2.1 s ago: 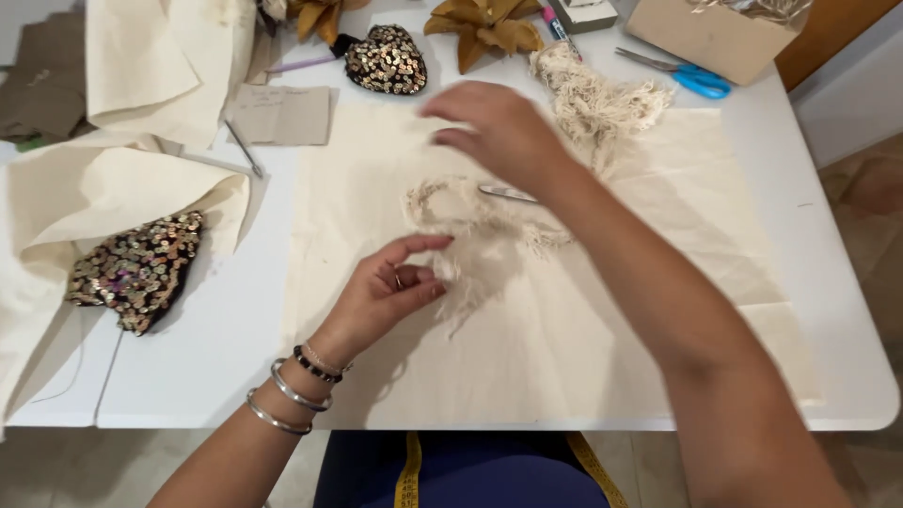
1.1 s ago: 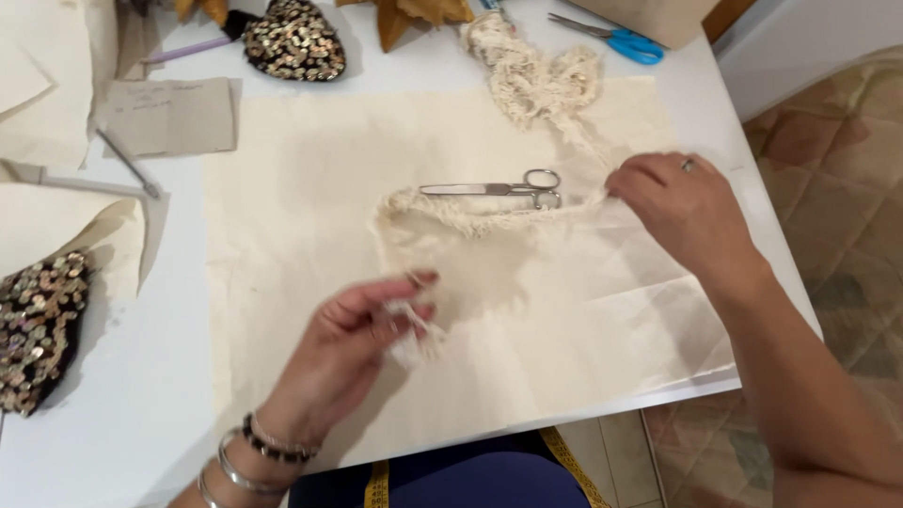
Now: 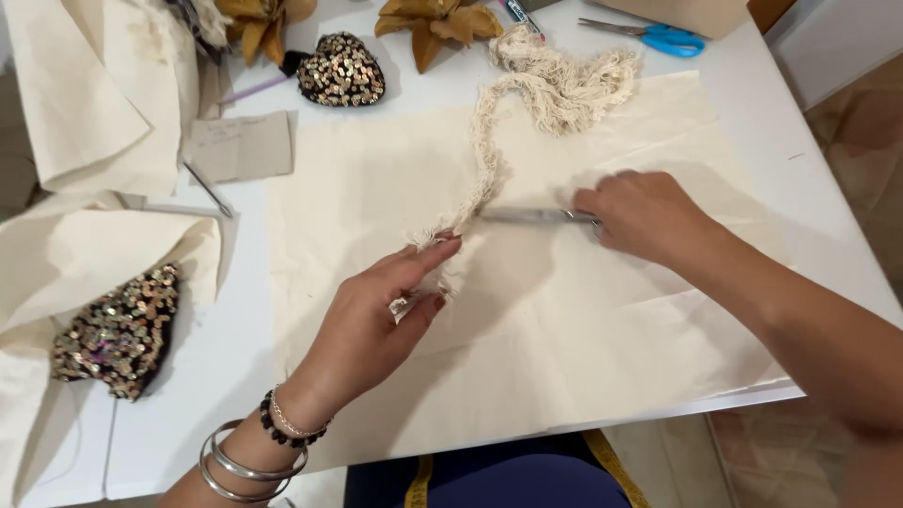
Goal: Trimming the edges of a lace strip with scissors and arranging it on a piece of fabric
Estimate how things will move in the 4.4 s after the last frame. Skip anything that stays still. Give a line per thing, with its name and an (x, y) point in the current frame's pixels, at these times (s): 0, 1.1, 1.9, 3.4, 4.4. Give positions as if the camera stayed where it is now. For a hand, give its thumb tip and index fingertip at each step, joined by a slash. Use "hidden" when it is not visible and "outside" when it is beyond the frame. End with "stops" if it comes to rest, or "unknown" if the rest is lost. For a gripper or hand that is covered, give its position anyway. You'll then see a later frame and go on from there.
cream fringed lace strip: (485, 152) (512, 164) (515, 159) (522, 132) (517, 135)
silver metal scissors: (557, 216) (619, 244) (621, 232) (518, 319) (521, 323)
left hand: (437, 299)/(456, 247) (491, 317)/(514, 247) (484, 334)/(508, 253) (496, 266)/(485, 151) (500, 288)/(489, 178)
right hand: (613, 223)/(587, 215) (522, 302)/(553, 296) (542, 290)/(563, 283) (491, 389)/(530, 380) (504, 403)/(529, 380)

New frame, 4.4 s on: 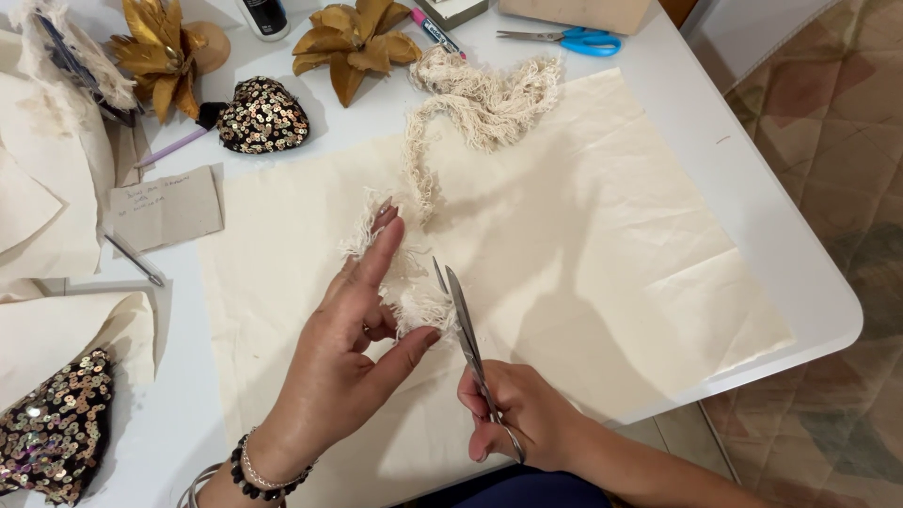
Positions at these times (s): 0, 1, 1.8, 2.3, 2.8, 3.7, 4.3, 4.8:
silver metal scissors: (473, 353) (488, 350) (467, 355) (470, 356) (493, 340) (489, 347) (526, 286) (557, 265)
left hand: (430, 333)/(395, 225) (424, 332)/(381, 224) (416, 316)/(364, 210) (421, 325)/(393, 246) (423, 340)/(383, 233) (410, 323)/(392, 253) (432, 348)/(450, 294) (435, 350)/(450, 305)
right hand: (461, 446)/(486, 413) (511, 437)/(486, 411) (464, 447)/(483, 419) (488, 455)/(482, 414) (501, 422)/(464, 389) (492, 414)/(448, 389) (453, 349)/(461, 340) (481, 320)/(485, 315)

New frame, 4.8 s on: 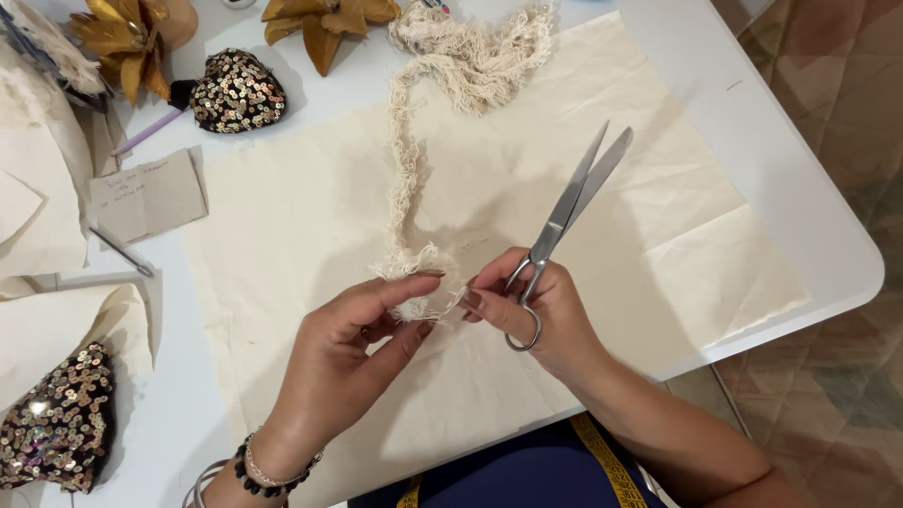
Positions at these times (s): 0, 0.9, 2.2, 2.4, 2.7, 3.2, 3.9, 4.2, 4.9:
cream fringed lace strip: (406, 158) (409, 147) (402, 166) (397, 177) (408, 191) (415, 204) (401, 190) stops
silver metal scissors: (552, 234) (456, 327) (510, 287) (502, 292) (588, 314) (545, 289) (442, 275) (439, 264) (466, 245)
left hand: (425, 330)/(437, 283) (417, 291)/(390, 281) (437, 355)/(408, 256) (409, 336)/(400, 263) (463, 299)/(468, 247) (390, 338)/(393, 277) (415, 336)/(402, 273) (409, 341)/(399, 272) (405, 334)/(384, 269)
right hand: (473, 296)/(478, 290) (454, 410)/(473, 395) (445, 370)/(463, 328) (439, 372)/(464, 348) (492, 383)/(517, 363) (483, 349)/(494, 338) (427, 329)/(443, 310) (443, 309)/(450, 294) (455, 305)/(468, 289)

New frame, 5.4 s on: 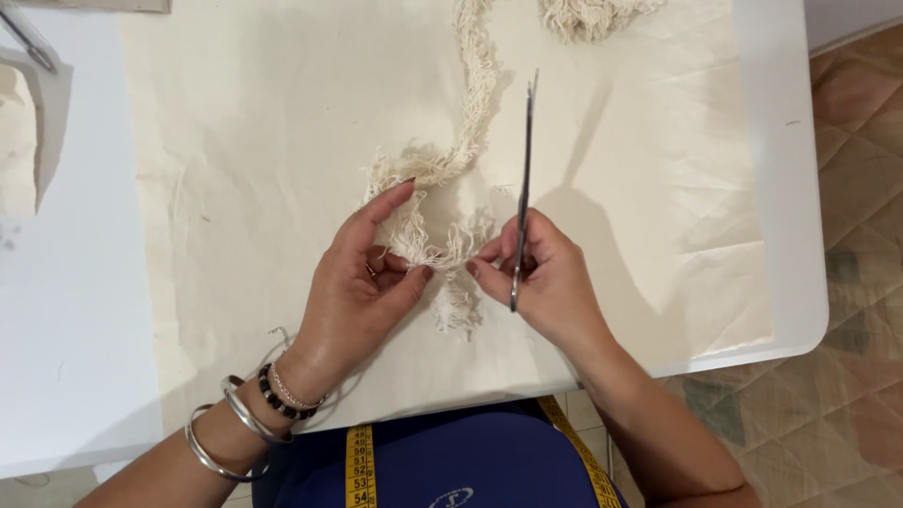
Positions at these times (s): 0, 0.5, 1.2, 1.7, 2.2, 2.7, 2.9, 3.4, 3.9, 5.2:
cream fringed lace strip: (477, 106) (478, 93) (486, 75) (482, 80) (481, 81) (485, 76) (488, 73) (482, 76) (460, 83) (472, 110)
silver metal scissors: (523, 205) (561, 284) (500, 331) (490, 326) (499, 334) (503, 330) (501, 334) (573, 284) (526, 287) (600, 245)
left hand: (428, 270)/(409, 187) (440, 266)/(403, 172) (457, 293)/(427, 171) (466, 285)/(428, 168) (459, 296)/(440, 177) (450, 291)/(437, 165) (457, 298)/(443, 171) (467, 315)/(449, 186) (447, 290)/(455, 201) (472, 330)/(461, 224)
right hand: (476, 264)/(506, 255) (546, 365)/(519, 320) (497, 432)/(510, 394) (470, 408)/(502, 392) (519, 447)/(506, 385) (489, 426)/(508, 389) (513, 442)/(508, 389) (543, 379)/(502, 308) (451, 361)/(472, 350) (507, 311)/(509, 287)

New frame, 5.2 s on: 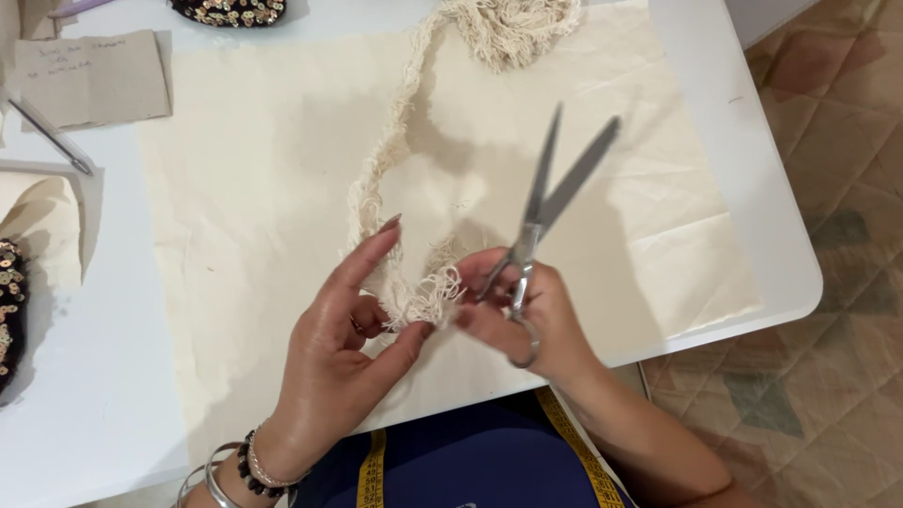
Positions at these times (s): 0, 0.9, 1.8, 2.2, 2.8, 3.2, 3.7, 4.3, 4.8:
cream fringed lace strip: (391, 144) (395, 117) (395, 116) (399, 118) (393, 121) (408, 149) (397, 158) (396, 139) (429, 124)
silver metal scissors: (531, 237) (447, 329) (450, 324) (455, 319) (460, 320) (490, 249) (541, 232) (541, 248) (441, 333)
left hand: (424, 325)/(393, 234) (406, 296)/(329, 178) (406, 294)/(333, 172) (413, 309)/(354, 182) (417, 323)/(364, 197) (437, 357)/(419, 244) (431, 365)/(398, 243) (399, 353)/(347, 215) (409, 335)/(356, 187)
right hand: (458, 307)/(460, 286) (443, 438)/(460, 383) (435, 414)/(473, 384) (442, 410)/(474, 383) (478, 398)/(460, 374) (441, 330)/(439, 301) (489, 294)/(480, 282) (503, 313)/(492, 318) (458, 430)/(455, 398)

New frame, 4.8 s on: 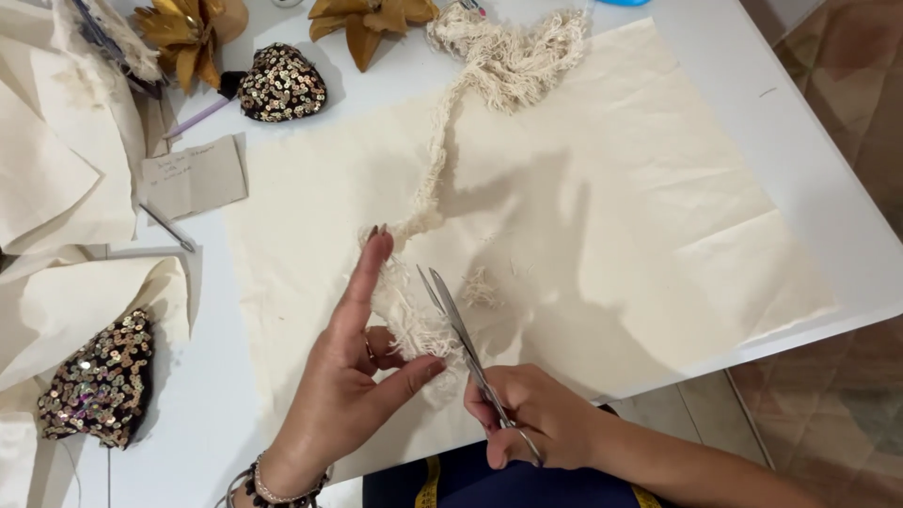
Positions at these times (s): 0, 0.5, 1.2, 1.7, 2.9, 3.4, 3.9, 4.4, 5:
cream fringed lace strip: (432, 176) (421, 179) (415, 183) (376, 199) (414, 206) (429, 208) (434, 197) (438, 196) (445, 180)
silver metal scissors: (470, 360) (474, 356) (515, 326) (504, 360) (560, 248) (485, 254) (547, 239) (539, 259) (471, 357)
left hand: (437, 363)/(376, 238) (439, 362)/(376, 241) (443, 373)/(379, 253) (405, 331)/(391, 251) (423, 358)/(395, 272) (434, 346)/(426, 285) (422, 343)/(421, 306) (425, 344)/(392, 285) (422, 340)/(373, 297)
right hand: (486, 450)/(493, 422) (496, 447)/(502, 419) (509, 403)/(475, 373) (481, 424)/(483, 409) (501, 302)/(489, 281) (451, 322)/(468, 334) (496, 296)/(483, 279) (501, 316)/(497, 323) (488, 473)/(490, 421)

